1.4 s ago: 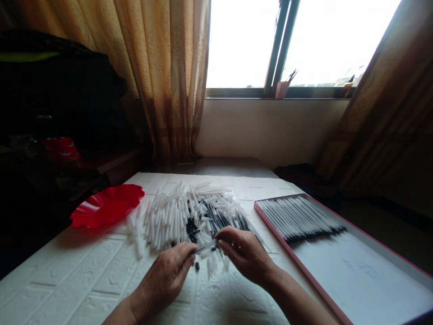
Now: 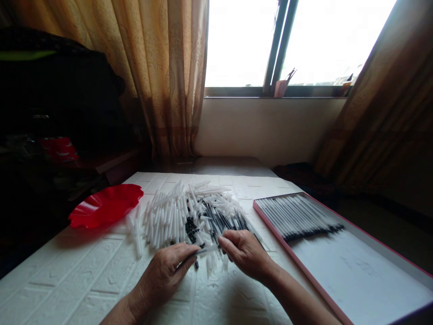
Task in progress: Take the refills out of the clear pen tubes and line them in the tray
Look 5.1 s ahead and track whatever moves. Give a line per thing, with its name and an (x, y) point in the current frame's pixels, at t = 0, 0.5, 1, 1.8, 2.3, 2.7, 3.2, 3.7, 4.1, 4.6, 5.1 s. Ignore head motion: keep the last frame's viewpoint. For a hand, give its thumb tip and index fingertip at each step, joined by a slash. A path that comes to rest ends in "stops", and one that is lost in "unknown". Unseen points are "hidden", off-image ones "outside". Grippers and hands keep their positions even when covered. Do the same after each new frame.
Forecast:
clear pen with black tip: (201, 252) (193, 237) (186, 242) (185, 243) (184, 241) (189, 248) (195, 249) (196, 251) (198, 253) (202, 261) (202, 260)
left hand: (195, 258)/(204, 254) (181, 237)/(183, 234) (171, 226)/(176, 228) (193, 242)/(195, 243) (191, 242)/(194, 242) (192, 250)/(197, 248) (193, 251)/(199, 250) (195, 256)/(201, 252) (196, 257)/(203, 252) (195, 268)/(198, 272) (195, 267)/(198, 273)
right hand: (218, 239)/(232, 256) (219, 229)/(226, 248) (204, 246)/(211, 267) (194, 265)/(195, 265) (213, 253)/(212, 255) (207, 263)/(205, 263) (214, 256)/(205, 250) (209, 243)/(212, 242) (206, 252)/(206, 253) (211, 264)/(213, 271) (210, 264)/(214, 272)

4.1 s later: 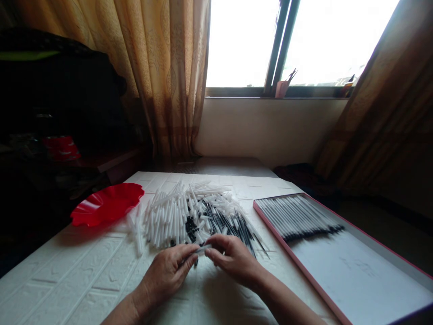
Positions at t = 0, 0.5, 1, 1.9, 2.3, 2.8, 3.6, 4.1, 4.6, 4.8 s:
clear pen with black tip: (198, 252) (202, 260) (201, 259) (210, 232) (232, 211) (327, 206) (322, 210) stops
left hand: (196, 256)/(202, 251) (194, 266)/(198, 270) (194, 266)/(197, 272) (189, 249)/(191, 244) (199, 258)/(200, 251) (202, 264)/(205, 253) (197, 256)/(204, 255) (181, 227)/(186, 224) (165, 214)/(169, 210) (164, 213)/(169, 210)
right hand: (206, 250)/(205, 252) (210, 263)/(212, 270) (209, 263)/(213, 271) (226, 218)/(225, 227) (222, 218)/(217, 222) (323, 202)/(325, 202) (316, 206)/(318, 207) (242, 216)/(243, 223) (234, 235)/(236, 237) (235, 236)/(237, 238)

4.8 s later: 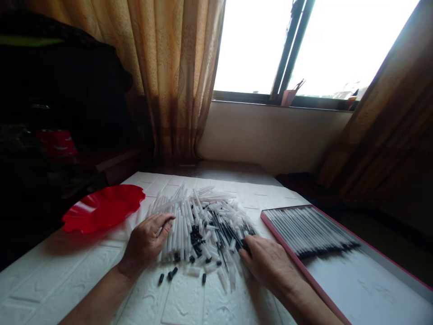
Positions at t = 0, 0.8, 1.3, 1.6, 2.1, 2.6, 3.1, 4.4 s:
thin black refill: hidden (251, 230) (252, 222) (249, 223) (244, 260) (238, 262) (221, 270) hidden
clear pen tube: hidden hidden hidden hidden (197, 256) (198, 262) (214, 271) (215, 277)
left hand: (169, 222)/(174, 219) (189, 244)/(195, 250) (186, 247)/(196, 252) (186, 250)/(194, 254) (201, 258)/(210, 256) (203, 262)/(214, 259) (209, 274)/(222, 265) (225, 277)/(222, 276)
right hand: (245, 250)/(247, 253) (256, 241)/(246, 238) (264, 232)/(254, 225) (263, 234)/(255, 228) (285, 266)/(268, 267) (279, 266)/(261, 269) (239, 282)/(223, 255) (229, 268)/(223, 270)

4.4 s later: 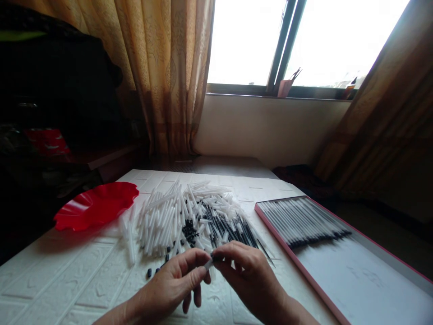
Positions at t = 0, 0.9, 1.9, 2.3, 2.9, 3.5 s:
clear pen tube: (203, 268) (204, 272) (205, 268) (209, 263) (209, 261) (208, 258)
small black pen tip: (216, 258) (213, 265) (216, 260) (228, 255) (227, 251) (225, 248)
left hand: (211, 268)/(211, 267) (214, 274)/(217, 277) (210, 270)/(206, 279) (208, 269)/(201, 278) (207, 267)/(201, 277) (206, 263)/(199, 274)
right hand: (217, 259)/(212, 261) (215, 265)/(211, 272) (219, 257)/(215, 265) (228, 244)/(236, 267) (227, 246)/(228, 257) (228, 250)/(224, 251)

